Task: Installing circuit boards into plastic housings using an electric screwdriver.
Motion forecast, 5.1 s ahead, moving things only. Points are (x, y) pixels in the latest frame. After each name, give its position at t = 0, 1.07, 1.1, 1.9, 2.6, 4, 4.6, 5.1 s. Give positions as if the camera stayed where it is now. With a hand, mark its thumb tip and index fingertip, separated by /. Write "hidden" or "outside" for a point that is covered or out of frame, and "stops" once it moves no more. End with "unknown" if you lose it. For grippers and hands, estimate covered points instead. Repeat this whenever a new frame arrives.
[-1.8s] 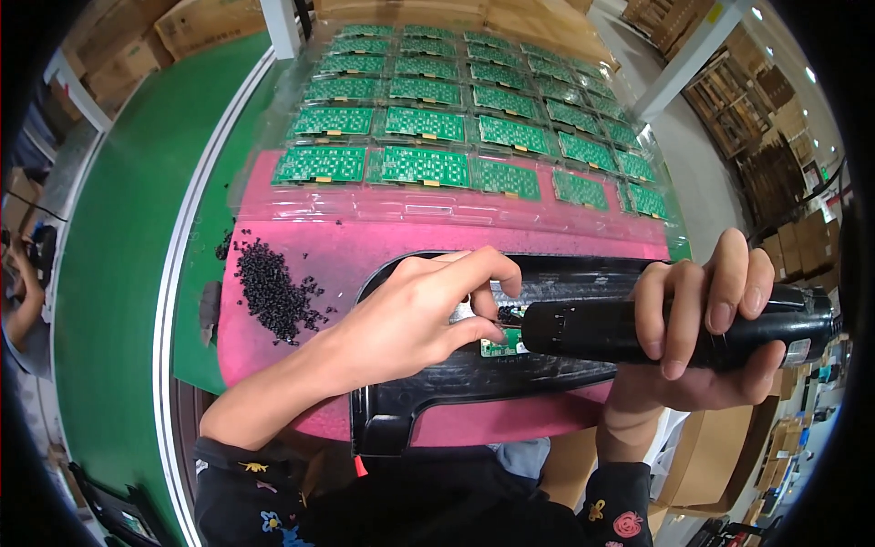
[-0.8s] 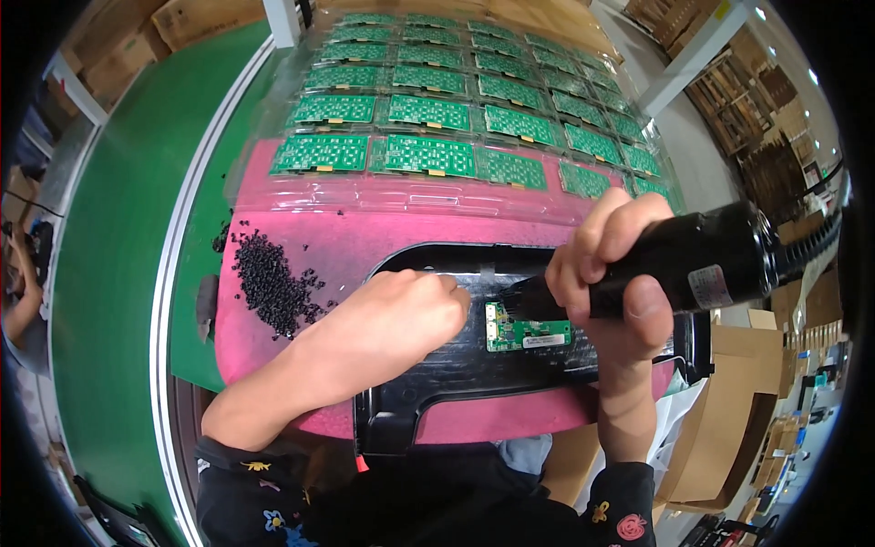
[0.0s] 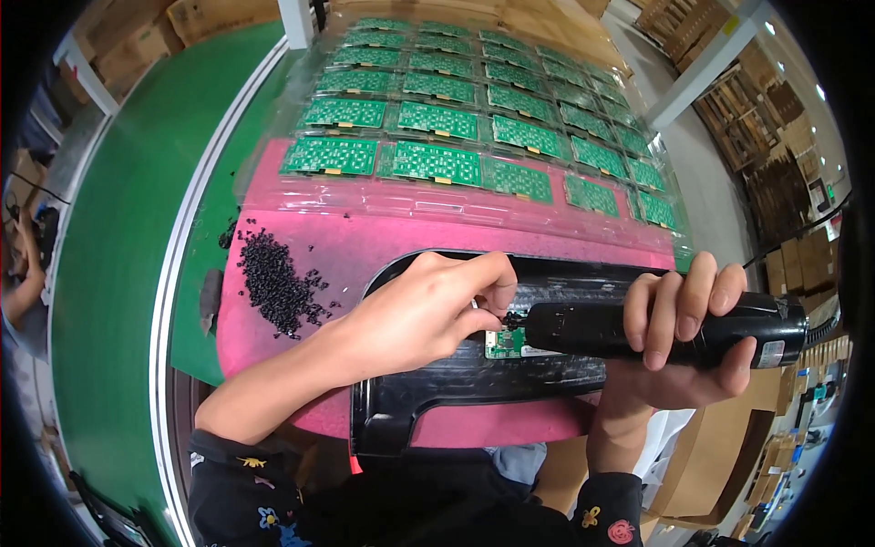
black electric screwdriver: (663, 330) (651, 333) (654, 328) (631, 357) (695, 357) (691, 324) (663, 268) (637, 239)
black plastic housing with circuit board: (520, 353) (520, 353) (520, 353) (520, 353) (520, 353) (520, 353) (547, 361) (590, 333)
left hand: (497, 323)/(495, 302) (493, 287)/(492, 276) (495, 290)/(492, 278) (484, 337)/(486, 322) (498, 376)/(510, 334) (483, 352)/(507, 308) (453, 308)/(452, 288) (342, 320)/(357, 291)
right hand: (759, 344)/(722, 302) (701, 345)/(654, 299) (698, 347)/(652, 301) (677, 403)/(642, 325) (774, 379)/(739, 331) (714, 341)/(681, 300) (720, 257)/(704, 247) (741, 376)/(766, 385)

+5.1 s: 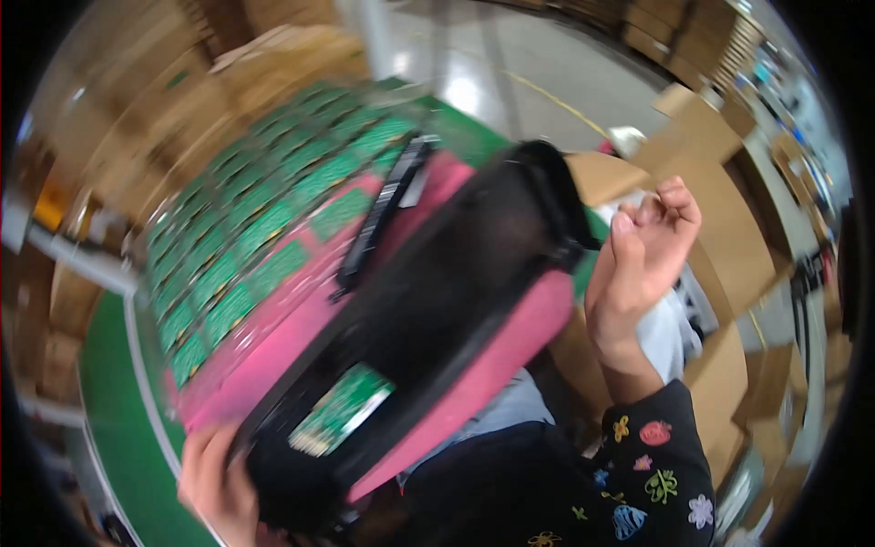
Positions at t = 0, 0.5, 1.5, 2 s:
white foam wrapping sheet: (663, 328) (633, 303) (768, 236) (647, 528)
left hand: (235, 450)/(225, 432) (135, 523)/(128, 517) (177, 492)/(164, 468) (374, 465)/(366, 458)
right hand: (614, 215)/(665, 187) (614, 319)/(641, 323) (736, 261)/(738, 258) unknown

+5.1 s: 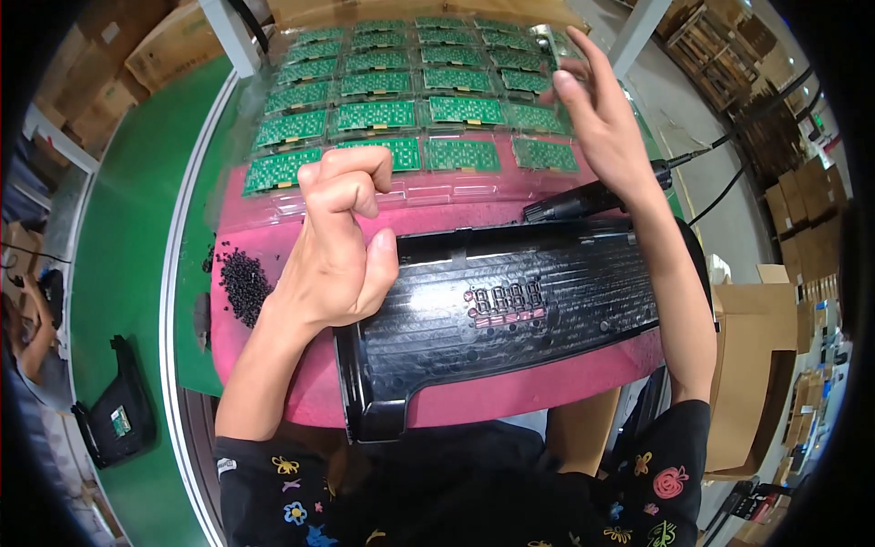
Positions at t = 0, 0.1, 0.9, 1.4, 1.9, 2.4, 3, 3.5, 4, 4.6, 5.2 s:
black electric screwdriver: (591, 198) (591, 198) (591, 198) (591, 198) (591, 198) (591, 198) (606, 180) (577, 148) (575, 151) (629, 196) (622, 261)
green circuit board: (558, 57) (506, 168) (509, 277) (497, 304) stops
left hand: (384, 237)/(372, 199) (403, 241)/(397, 189) (461, 316)/(477, 233) (453, 336)/(464, 281) (455, 334)/(459, 279) (453, 323)/(451, 264) (309, 215)/(289, 215) (302, 211)/(304, 209) (293, 254)/(285, 245) (328, 229)/(331, 217) (455, 292)/(466, 278)
right hand: (555, 82)/(552, 39) (549, 141)/(501, 118) (560, 311)/(564, 244) (545, 327)/(537, 269) (544, 323)/(536, 267) (556, 327)/(557, 244) (643, 158)/(655, 130) (562, 130)/(559, 99) (555, 140)/(555, 101) (674, 169)/(648, 129) (700, 282)/(690, 234)

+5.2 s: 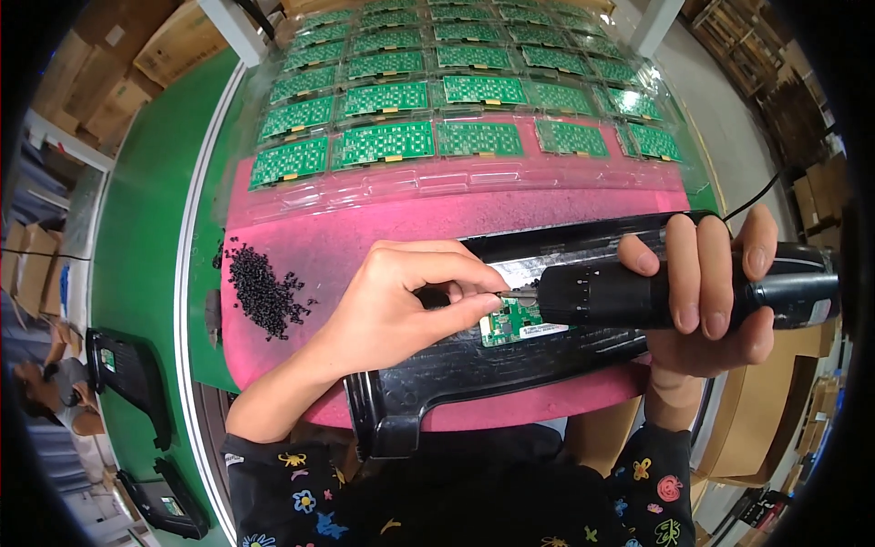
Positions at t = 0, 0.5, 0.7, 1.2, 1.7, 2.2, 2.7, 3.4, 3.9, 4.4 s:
black electric screwdriver: (684, 291) (707, 285) (713, 266) (711, 257) (712, 236) (714, 253) (671, 286) (651, 275) (722, 259) (668, 304)
left hand: (484, 304)/(498, 289) (478, 302)/(483, 287) (485, 333)/(485, 310) (481, 342)/(480, 327) (478, 335)/(494, 323) (488, 337)/(484, 325) (502, 325)/(496, 310) (460, 309)/(484, 287) (487, 316)/(483, 303) (454, 344)/(457, 332)
right hand: (768, 332)/(759, 266) (742, 302)/(745, 242) (695, 266)/(704, 215) (682, 259)/(688, 208) (620, 246)/(648, 207) (675, 262)/(677, 208) (772, 309)/(734, 210) (716, 283)/(694, 199) (694, 291)/(686, 224) (562, 351)/(564, 306)

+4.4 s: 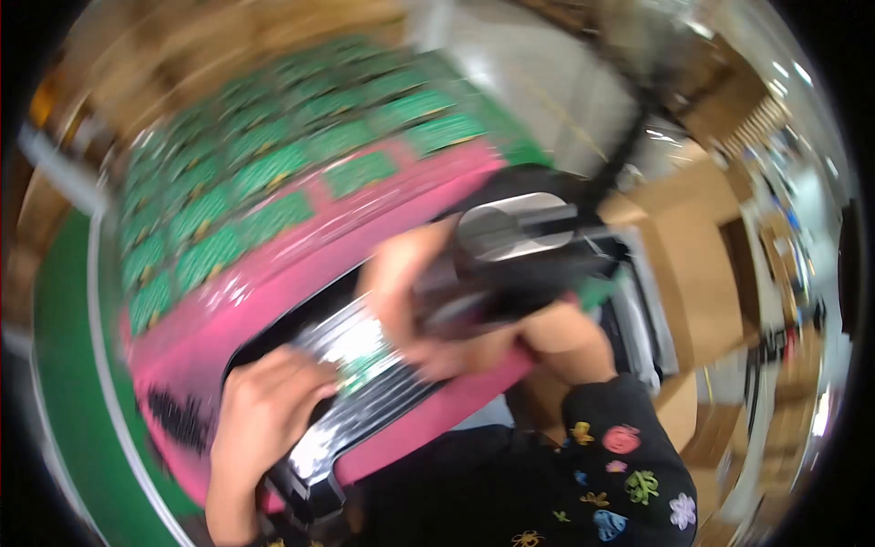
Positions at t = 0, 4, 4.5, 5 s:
black electric screwdriver: (492, 267) hidden (404, 213) (425, 234)
left hand: (332, 389)/(327, 379) (330, 326)/(309, 315) (332, 369)/(313, 365) (341, 353)/(323, 344)
right hand: (401, 359)/(370, 325) (392, 201)/(359, 142) (361, 283)/(337, 210) (484, 186)/(433, 128)

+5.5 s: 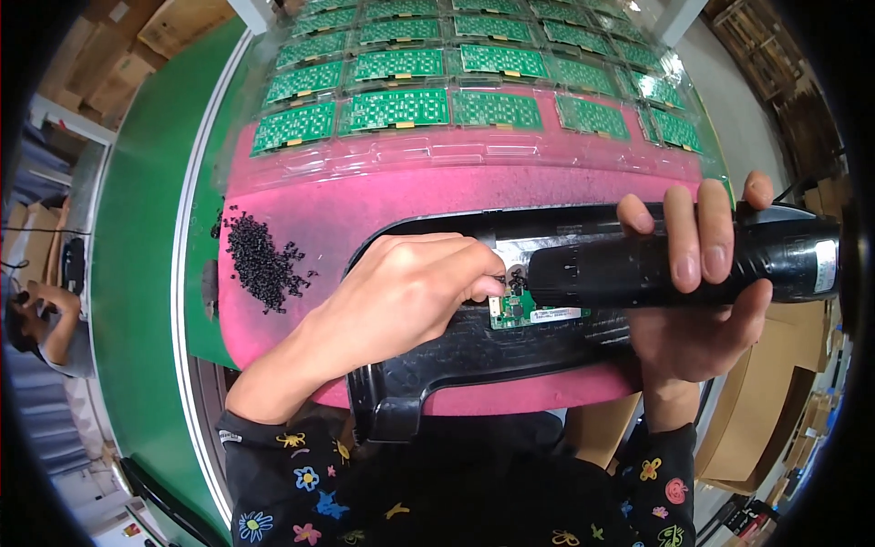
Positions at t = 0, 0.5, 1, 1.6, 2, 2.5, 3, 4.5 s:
black electric screwdriver: (680, 265) (661, 279) (652, 274) (646, 282) (648, 280) (627, 219) (668, 292) (604, 376)
left hand: (491, 296)/(484, 271) (478, 291)/(479, 279) (473, 284)/(469, 271) (476, 284)/(467, 274) (476, 284)/(466, 274) (474, 281)/(461, 271) (493, 296)/(485, 280) (446, 233)/(441, 201)
right hand: (769, 301)/(751, 172) (730, 351)/(732, 190) (675, 342)/(694, 163) (652, 342)/(676, 167) (638, 333)/(670, 167) (534, 305)/(543, 146) (760, 386)/(765, 183) (536, 478)/(564, 273)

